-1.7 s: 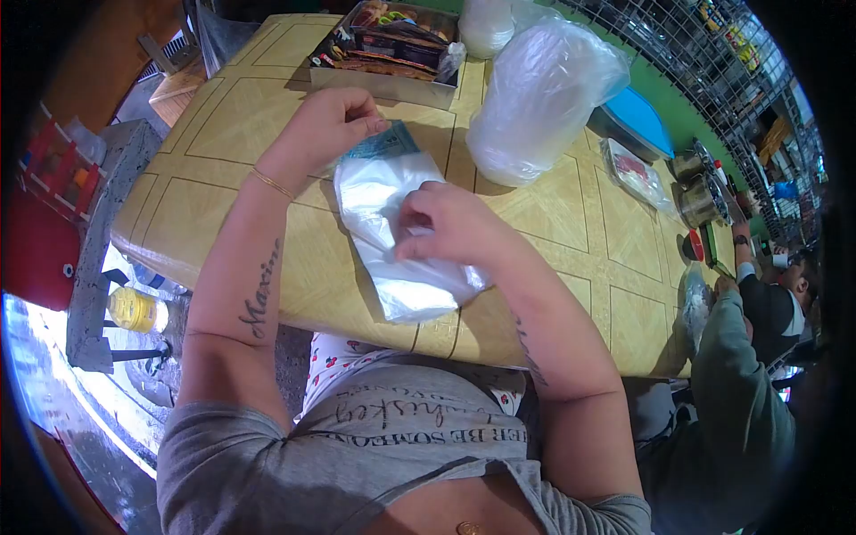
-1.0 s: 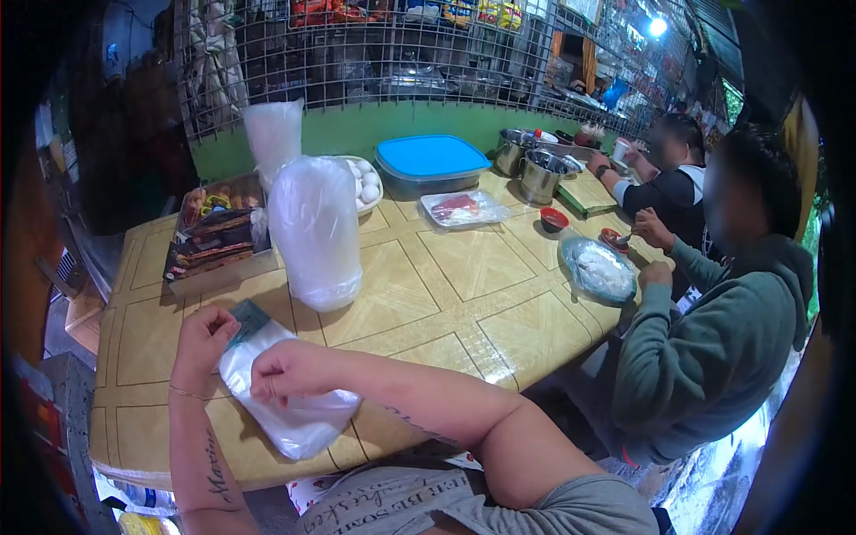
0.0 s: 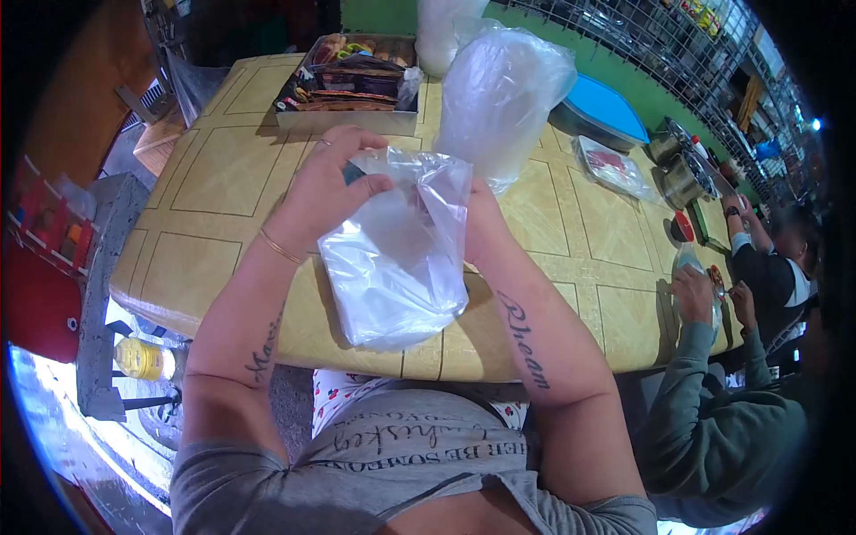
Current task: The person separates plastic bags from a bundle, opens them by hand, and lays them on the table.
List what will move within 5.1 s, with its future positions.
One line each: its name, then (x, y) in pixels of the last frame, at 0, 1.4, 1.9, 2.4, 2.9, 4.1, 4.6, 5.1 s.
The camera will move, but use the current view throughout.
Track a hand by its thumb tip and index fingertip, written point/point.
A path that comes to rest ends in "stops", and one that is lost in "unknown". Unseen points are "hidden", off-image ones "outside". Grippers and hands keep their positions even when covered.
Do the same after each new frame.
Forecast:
clear plastic bag: (408, 221) (410, 240) (460, 207) (474, 200) (376, 211) (381, 225) (375, 227) (387, 234)
left hand: (387, 180)/(381, 150) (417, 219)/(397, 193) (347, 256)/(330, 249) (427, 261)/(426, 214) (324, 131)/(316, 130) (429, 216)/(426, 182) (427, 224)/(415, 194) (413, 194)/(407, 182)
right hand: (427, 183)/(419, 181) (413, 197)/(421, 187) (517, 133)/(507, 150) (568, 130)/(556, 137) (457, 211)/(457, 190) (430, 200)/(438, 181) (423, 193)/(430, 183) (429, 186)/(436, 179)

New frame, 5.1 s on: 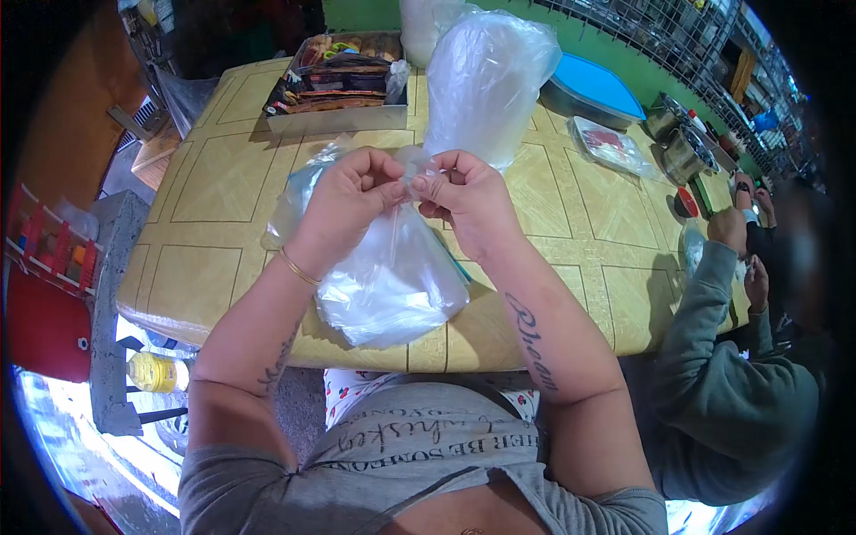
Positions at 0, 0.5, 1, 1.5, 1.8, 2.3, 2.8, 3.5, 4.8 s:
clear plastic bag: (381, 227) (380, 232) (383, 235) (396, 238) (413, 234) (401, 231) (398, 237) (397, 250) (444, 208)
left hand: (403, 185)/(397, 173) (413, 218)/(403, 191) (408, 199)/(414, 190) (415, 213)/(403, 213) (410, 180)/(419, 182) (405, 181)/(409, 184) (408, 192)/(400, 189) (399, 181)/(403, 193) (415, 170)/(425, 163)
right hand: (419, 176)/(426, 168) (423, 174)/(429, 160) (406, 194)/(418, 159) (416, 186)/(424, 156) (418, 191)/(421, 162) (431, 204)/(429, 172) (398, 219)/(416, 185) (392, 211)/(405, 195) (500, 111)/(489, 104)

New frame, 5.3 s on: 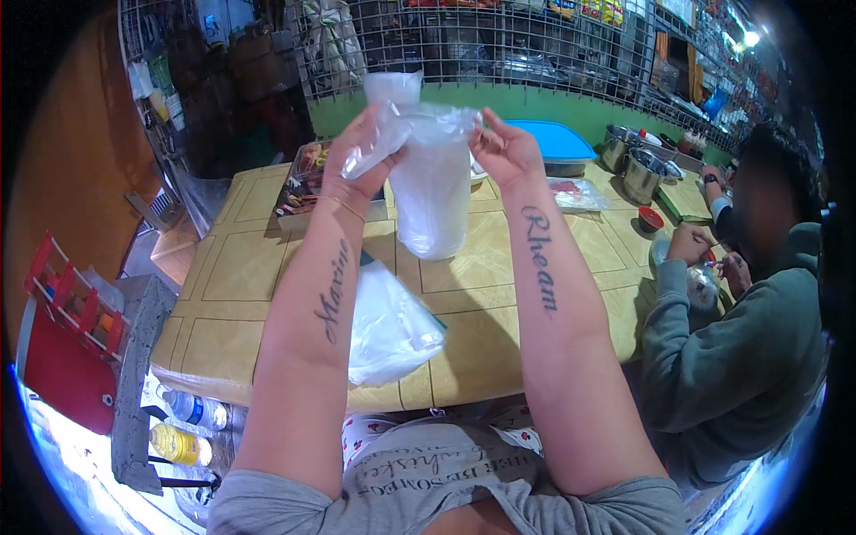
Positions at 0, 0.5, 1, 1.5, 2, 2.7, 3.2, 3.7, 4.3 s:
clear plastic bag: (415, 134) (433, 188) (435, 173) stops
clear plastic bag: hidden hidden hidden (366, 310) (351, 263) (373, 271) (394, 275) stops
left hand: (370, 109)/(386, 103) (396, 210)/(397, 211) (367, 247)/(357, 241) (360, 268)/(354, 269) (305, 226)/(309, 236) (385, 265)/(383, 236) (407, 256)/(382, 248) (389, 248)/(392, 236) (391, 241)/(393, 242)
right hand: (494, 116)/(482, 109) (471, 222)/(468, 217) (457, 195)/(467, 177) (394, 231)/(399, 208) (399, 238)/(398, 236) (394, 254)/(398, 242) (406, 238)/(404, 239) (404, 239)/(405, 235) (413, 237)/(416, 230)

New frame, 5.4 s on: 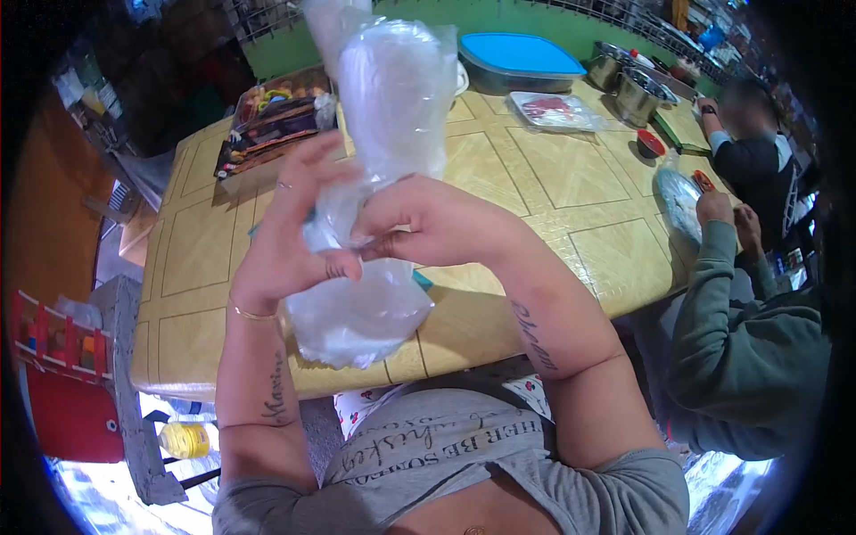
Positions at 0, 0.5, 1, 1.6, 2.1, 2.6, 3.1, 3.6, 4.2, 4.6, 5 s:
clear plastic bag: (350, 227) (363, 151) (411, 78) (386, 100) (382, 100) (367, 105) stops
clear plastic bag: hidden hidden hidden hidden hidden (347, 282) (304, 257) (321, 235) (353, 261) (341, 264) (351, 267)
left hand: (371, 242)/(354, 183) (203, 71)/(271, 34) (330, 64)/(347, 62) (366, 163)/(369, 153) (339, 184)/(332, 178) (340, 251)/(325, 249) (248, 178)/(247, 197) (273, 194)/(272, 207) (354, 235)/(337, 231) (332, 217)/(318, 218) (356, 237)/(343, 225)
right hand: (374, 256)/(370, 238) (501, 35)/(489, 17) (461, 105)/(452, 85) (432, 153)/(425, 145) (414, 200)/(409, 158) (431, 132)/(429, 120) (315, 292)/(315, 199) (351, 194)/(351, 195) (350, 215)/(360, 203) (353, 209)/(359, 195) (344, 220)/(350, 209)

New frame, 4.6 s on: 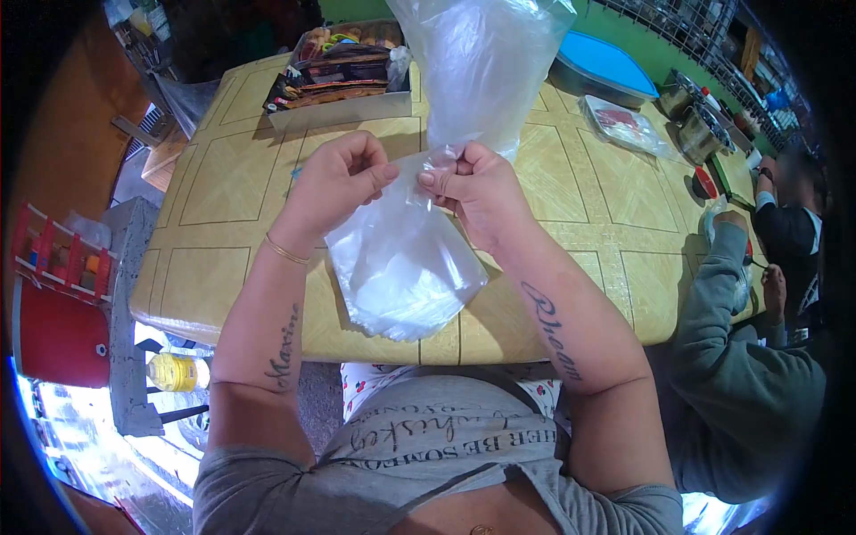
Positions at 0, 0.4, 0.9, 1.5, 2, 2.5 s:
clear plastic bag: (399, 227) (409, 233) (393, 217) (376, 190) (358, 207) (399, 187)
left hand: (401, 174)/(384, 172) (421, 202)/(409, 186) (358, 155)/(351, 156) (316, 127)/(310, 127) (342, 132)/(333, 139) (408, 215)/(405, 161)
right hand: (425, 172)/(433, 159) (414, 181)/(421, 171) (444, 161)/(448, 155) (442, 187)/(440, 172) (360, 205)/(358, 163) (422, 185)/(409, 176)

